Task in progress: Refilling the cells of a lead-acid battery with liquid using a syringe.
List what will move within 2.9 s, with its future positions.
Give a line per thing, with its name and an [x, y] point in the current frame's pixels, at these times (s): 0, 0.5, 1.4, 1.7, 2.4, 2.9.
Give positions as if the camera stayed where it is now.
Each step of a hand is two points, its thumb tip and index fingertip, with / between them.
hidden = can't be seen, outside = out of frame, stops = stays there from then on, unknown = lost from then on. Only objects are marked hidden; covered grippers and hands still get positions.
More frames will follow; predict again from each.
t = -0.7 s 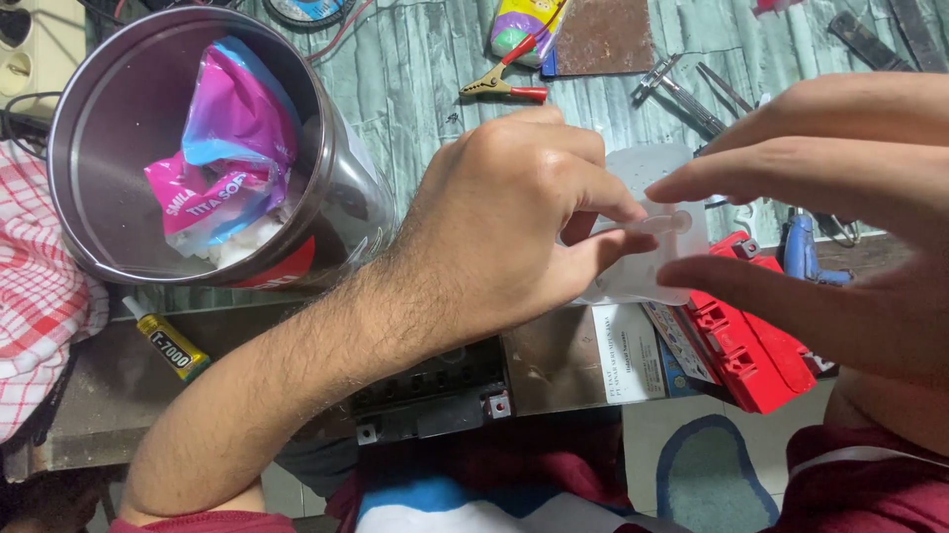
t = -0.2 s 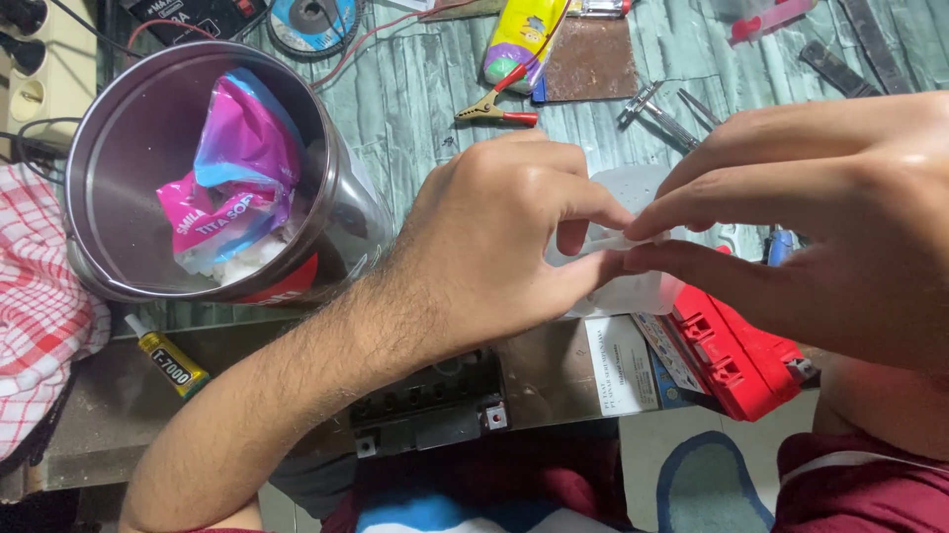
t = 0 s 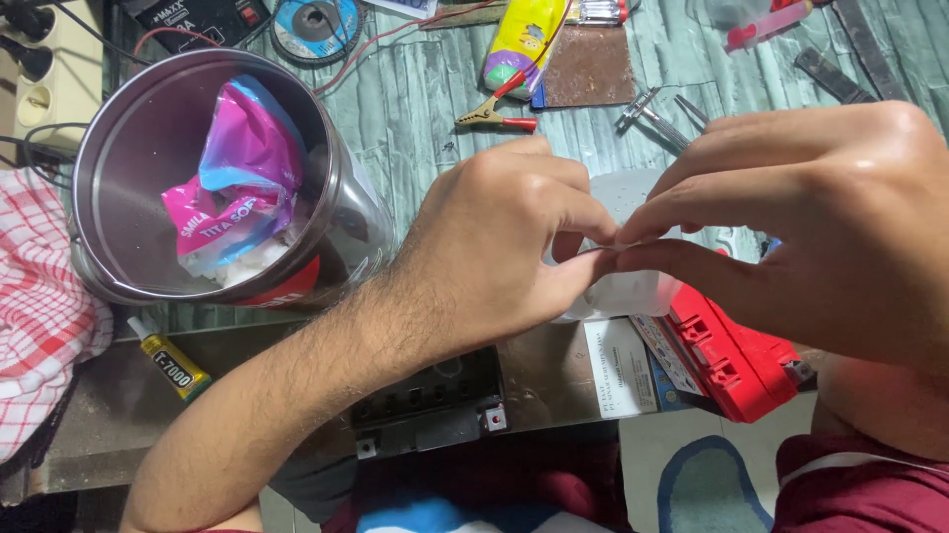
left hand: [609, 251]/[606, 251] [607, 247]/[609, 254] [607, 255]/[616, 246] [595, 252]/[607, 256] [619, 248]/[619, 227] [617, 243]/[609, 229]
right hand: [600, 259]/[618, 250] [605, 270]/[615, 250] [604, 270]/[629, 253] [608, 273]/[619, 254] [598, 242]/[635, 254] [605, 238]/[633, 241]

